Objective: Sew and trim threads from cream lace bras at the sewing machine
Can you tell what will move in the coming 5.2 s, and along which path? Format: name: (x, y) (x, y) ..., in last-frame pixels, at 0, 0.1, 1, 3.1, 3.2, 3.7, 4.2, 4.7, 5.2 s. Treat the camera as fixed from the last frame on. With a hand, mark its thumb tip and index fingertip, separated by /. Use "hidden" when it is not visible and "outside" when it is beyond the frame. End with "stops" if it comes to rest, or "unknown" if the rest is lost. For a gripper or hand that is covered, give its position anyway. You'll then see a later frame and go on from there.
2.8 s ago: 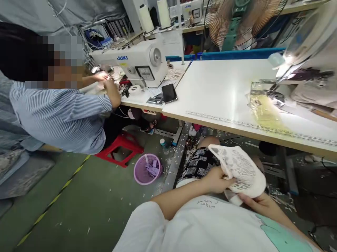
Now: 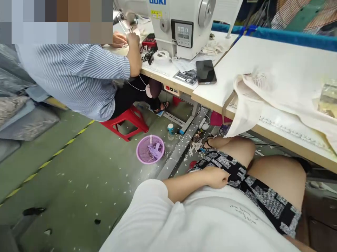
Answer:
cream lace bra: (271, 104) (271, 104) (258, 81) (298, 80) (292, 82) (284, 85) (279, 87) (279, 87) (282, 83)
left hand: (226, 184)/(225, 186) (223, 180)/(224, 182) (290, 96)/(298, 98) unknown

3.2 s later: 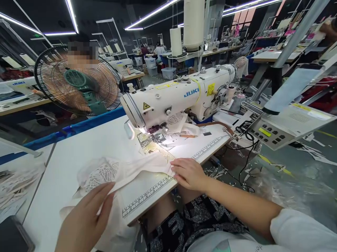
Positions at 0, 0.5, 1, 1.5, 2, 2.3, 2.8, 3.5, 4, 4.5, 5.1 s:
cream lace bra: (116, 182) (117, 183) (119, 181) (118, 184) (118, 176) (118, 173) (117, 172) stops
left hand: (109, 197)/(114, 185) (152, 165)/(155, 164) (150, 151)/(153, 153) (158, 170)/(155, 162) (162, 157)/(156, 149) (161, 153)/(156, 150) (161, 153)/(156, 147) (161, 153)/(157, 150) (162, 157)/(158, 150) stops
right hand: (175, 175)/(172, 171) (177, 178)/(173, 174) (177, 178)/(173, 174) (177, 182)/(173, 174) (170, 184)/(164, 170) (168, 182)/(163, 169) (172, 184)/(167, 172) (171, 182)/(165, 173) (175, 178)/(168, 171) stops

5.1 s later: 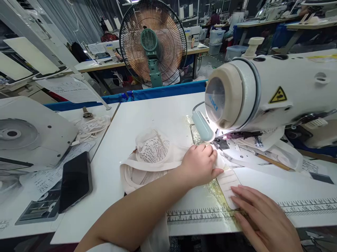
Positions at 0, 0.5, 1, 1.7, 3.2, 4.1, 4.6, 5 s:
cream lace bra: (160, 157) (161, 156) (160, 157) (159, 157) (158, 157) (163, 157) (162, 151) (162, 146)
left hand: (224, 171)/(215, 152) (224, 168)/(215, 150) (222, 166)/(211, 151) (222, 165)/(212, 153) (223, 170)/(216, 152) (224, 183)/(223, 164) (219, 174)/(220, 159) (215, 168)/(216, 154)
right hand: (238, 214)/(230, 200) (240, 212)/(233, 200) (238, 210)/(231, 200) (238, 209)/(232, 199) (241, 206)/(234, 193) (241, 214)/(233, 195) (236, 216)/(228, 194) (235, 213)/(227, 192)

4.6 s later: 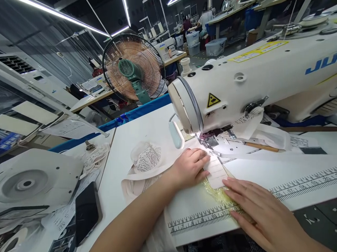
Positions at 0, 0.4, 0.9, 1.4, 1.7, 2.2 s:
cream lace bra: (155, 167) (154, 162) (154, 158) (153, 158) (153, 158) (149, 159)
left hand: (211, 175)/(211, 159) (207, 169)/(207, 155) (202, 163)/(203, 152) (199, 157)/(203, 154) (199, 159)/(195, 154) (185, 151)/(188, 149)
right hand: (234, 214)/(224, 193) (232, 211)/(222, 191) (232, 205)/(222, 189) (231, 204)/(222, 189) (229, 204)/(221, 190) (272, 170)/(263, 158)

